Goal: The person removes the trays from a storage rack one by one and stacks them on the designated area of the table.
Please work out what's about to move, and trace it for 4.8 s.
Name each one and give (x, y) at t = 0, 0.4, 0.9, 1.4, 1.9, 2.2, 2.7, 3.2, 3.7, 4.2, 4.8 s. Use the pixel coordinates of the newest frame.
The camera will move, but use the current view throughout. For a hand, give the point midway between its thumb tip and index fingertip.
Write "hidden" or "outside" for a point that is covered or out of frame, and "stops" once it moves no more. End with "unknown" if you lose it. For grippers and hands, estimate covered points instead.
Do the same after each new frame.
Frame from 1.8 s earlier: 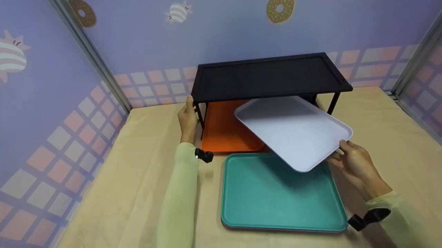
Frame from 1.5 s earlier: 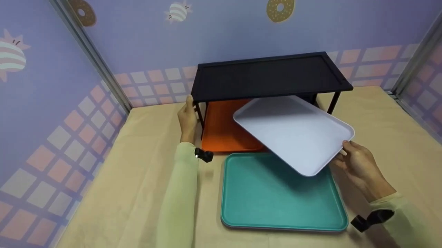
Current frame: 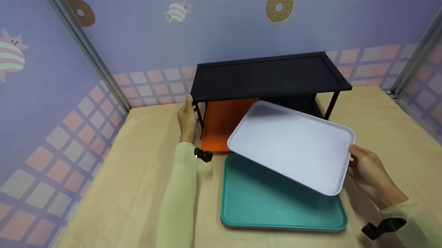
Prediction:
white plastic tray: (293, 145) (292, 151) (290, 157) (288, 164) (286, 171) (285, 174) (286, 177) (286, 181) (284, 184) (282, 187) (281, 188)
right hand: (341, 142) (341, 145) (341, 147) (336, 149) (331, 153) (330, 154) (331, 155) (327, 157) (326, 158) (324, 160) (323, 161)

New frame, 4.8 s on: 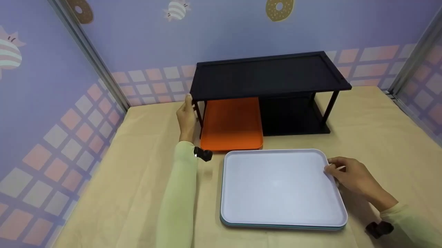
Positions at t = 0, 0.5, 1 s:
right hand: (322, 161) (301, 137) (267, 130)

